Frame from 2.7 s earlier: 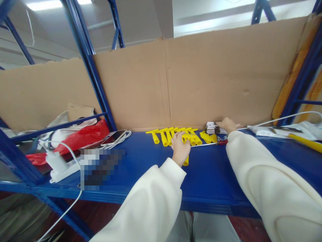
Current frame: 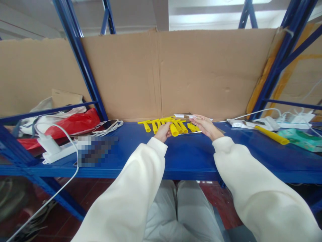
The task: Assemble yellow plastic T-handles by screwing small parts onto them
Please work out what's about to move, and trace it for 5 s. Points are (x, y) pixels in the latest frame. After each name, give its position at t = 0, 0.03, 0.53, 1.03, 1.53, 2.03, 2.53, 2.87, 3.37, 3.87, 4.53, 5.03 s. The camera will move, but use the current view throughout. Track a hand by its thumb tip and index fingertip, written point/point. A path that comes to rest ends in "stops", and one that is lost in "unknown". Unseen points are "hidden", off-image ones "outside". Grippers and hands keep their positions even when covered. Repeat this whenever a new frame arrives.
yellow T-handle scraper: (173, 127) (172, 126) (159, 122) (170, 125) (184, 129) (189, 134) (190, 137) (190, 137) (190, 137) (196, 133) (270, 125) (267, 130)
black and white card sleeve: (183, 116) (183, 117) (183, 120) (178, 123) (177, 121) (180, 118) (177, 121) (177, 123) (174, 124) (185, 115) (264, 112) (253, 121)
left hand: (173, 122)/(171, 123) (171, 121)/(170, 122) (157, 118)/(156, 120) unknown
right hand: (189, 118)/(193, 116) (189, 118)/(193, 116) (188, 121)/(193, 118) (185, 124)/(189, 124) (184, 124)/(189, 123) (184, 122)/(190, 122) (183, 124)/(189, 123) (182, 124)/(189, 123) (179, 134)/(177, 130) (189, 130)/(182, 126) (259, 122)/(256, 118) (255, 129)/(248, 129)

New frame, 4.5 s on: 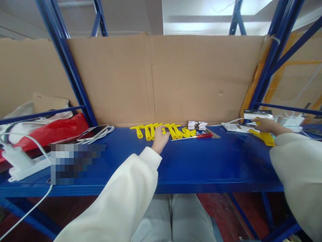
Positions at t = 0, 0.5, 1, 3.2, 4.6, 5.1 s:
yellow T-handle scraper: (264, 129) (261, 134) hidden (264, 138) stops
black and white card sleeve: (258, 116) (248, 125) stops
yellow plastic T-handle: (138, 132) (138, 132) (138, 132) (135, 116) (164, 132) (166, 135)
red-handled screwdriver: (194, 137) (194, 137) (194, 137) (198, 140) (209, 144) (209, 144)
left hand: (168, 132)/(166, 126) (169, 134)/(168, 128) (170, 135)/(169, 129) (140, 122)/(140, 120) (167, 134)/(167, 129) (167, 137)/(167, 135)
right hand: (253, 125)/(250, 122) (249, 132)/(243, 133) unknown

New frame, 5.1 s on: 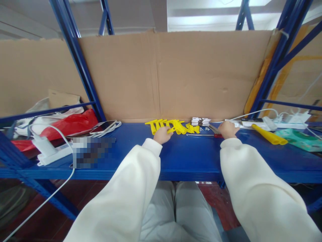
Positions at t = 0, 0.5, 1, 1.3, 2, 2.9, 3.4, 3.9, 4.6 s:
thin metal blade: hidden hidden (213, 128) (213, 129) (183, 127) (184, 128) (183, 129) stops
left hand: (172, 133)/(172, 130) (172, 134)/(173, 131) (173, 135)/(174, 131) (173, 135)/(174, 132) (173, 134)/(174, 131) (175, 135)/(176, 131) (177, 135)/(182, 128) (177, 134)/(182, 129) (175, 134)/(180, 130)
right hand: (212, 125)/(220, 126) (210, 126)/(219, 128) (210, 127)/(217, 128) (213, 123)/(217, 124) (183, 130)/(188, 132) (181, 135)/(187, 134) (182, 135)/(187, 133) (183, 131)/(187, 131) (197, 130)/(194, 131)

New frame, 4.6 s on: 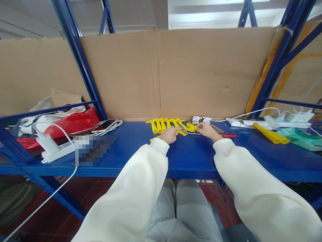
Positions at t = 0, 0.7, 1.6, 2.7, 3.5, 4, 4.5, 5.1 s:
small yellow clamp plate: hidden hidden (197, 127) (202, 122) (199, 122) (196, 123) (192, 124) (185, 126)
right hand: (198, 129)/(195, 130) (196, 129)/(195, 129) (197, 130)/(197, 128) (205, 119)/(205, 116) (199, 123)/(198, 118) (197, 126)/(196, 127) unknown

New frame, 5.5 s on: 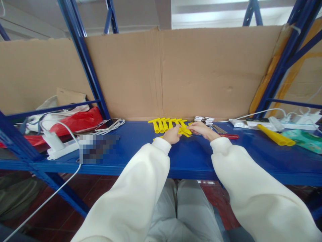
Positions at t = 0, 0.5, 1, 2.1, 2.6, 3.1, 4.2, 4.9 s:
small yellow clamp plate: (185, 129) (185, 129) (185, 130) (185, 131) (186, 131) (187, 134) stops
left hand: (180, 135)/(181, 128) (180, 135)/(181, 127) (180, 134)/(185, 129) (180, 135)/(185, 131) (180, 135)/(185, 131) (180, 137)/(186, 135) stops
right hand: (184, 129)/(191, 130) (182, 129)/(189, 130) (184, 130)/(188, 126) (207, 130)/(205, 130) (207, 129)/(204, 130) unknown

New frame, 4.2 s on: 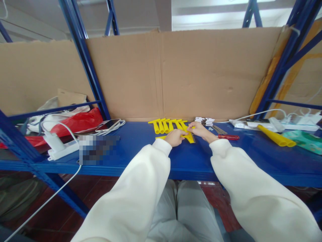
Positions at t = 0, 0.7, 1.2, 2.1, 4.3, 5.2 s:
small yellow clamp plate: (190, 136) (190, 136) (186, 132) (185, 130) stops
left hand: (183, 138)/(188, 135) (183, 138)/(189, 135) (180, 135)/(185, 130) (180, 135)/(182, 126) stops
right hand: (187, 129)/(187, 132) (187, 129)/(187, 128) (184, 129)/(186, 126) (181, 133)/(183, 132) (208, 130)/(206, 130) (212, 128)/(210, 129)

